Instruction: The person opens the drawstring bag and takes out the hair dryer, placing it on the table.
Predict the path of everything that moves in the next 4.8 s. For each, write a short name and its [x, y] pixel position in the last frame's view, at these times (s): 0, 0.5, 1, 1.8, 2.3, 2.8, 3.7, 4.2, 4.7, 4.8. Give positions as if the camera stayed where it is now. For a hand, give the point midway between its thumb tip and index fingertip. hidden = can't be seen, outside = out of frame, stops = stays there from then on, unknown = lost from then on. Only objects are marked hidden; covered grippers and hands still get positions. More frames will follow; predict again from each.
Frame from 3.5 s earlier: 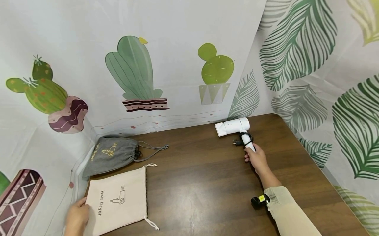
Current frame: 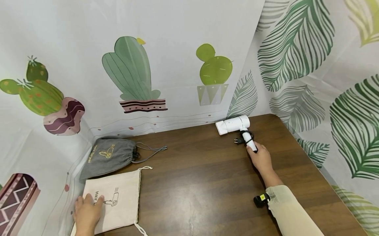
left hand: [94, 197] [92, 189] [97, 183] [103, 180] [108, 176] [110, 172] [115, 168] [121, 164] stops
right hand: [253, 144] [254, 144] [256, 143] [256, 141] [251, 141] [244, 143] [230, 150] [222, 151] [215, 152] [214, 151]

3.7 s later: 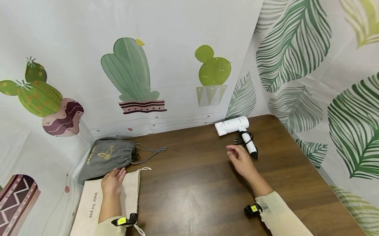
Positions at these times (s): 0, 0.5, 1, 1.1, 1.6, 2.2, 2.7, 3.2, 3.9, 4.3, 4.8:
gray drawstring bag: [107, 157] [107, 157] [107, 157] [108, 157] [114, 158] [122, 157] [130, 154] [138, 152] [147, 151] [154, 151] [162, 150]
left hand: [114, 169] [120, 165] [121, 164] [121, 163] [127, 164] [135, 164] [142, 163] [149, 162] [158, 163] [162, 166] [168, 169]
right hand: [229, 151] [221, 151] [214, 152] [213, 152] [211, 150] [206, 147] [202, 147] [198, 146] [193, 145] [192, 148] [192, 151]

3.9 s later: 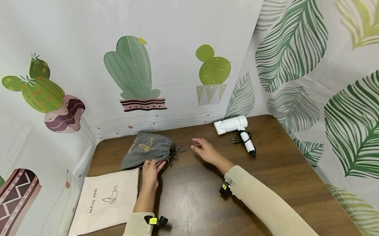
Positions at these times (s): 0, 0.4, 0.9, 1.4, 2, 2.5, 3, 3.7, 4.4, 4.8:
gray drawstring bag: [147, 149] [154, 149] [162, 148] [168, 149] [173, 149] [177, 150] [181, 150] [186, 149] stops
left hand: [158, 161] [162, 164] [168, 166] [173, 167] [175, 167] [178, 168] [186, 174] stops
right hand: [193, 143] [191, 146] [191, 149] [193, 151] [196, 158] [200, 161] [202, 164] [203, 168] stops

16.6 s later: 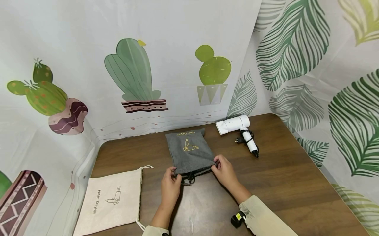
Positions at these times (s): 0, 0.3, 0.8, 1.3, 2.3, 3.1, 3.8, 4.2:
right hand: [216, 165] [217, 164] [219, 162] [219, 160] [219, 160] [221, 160] [219, 158] [208, 172]

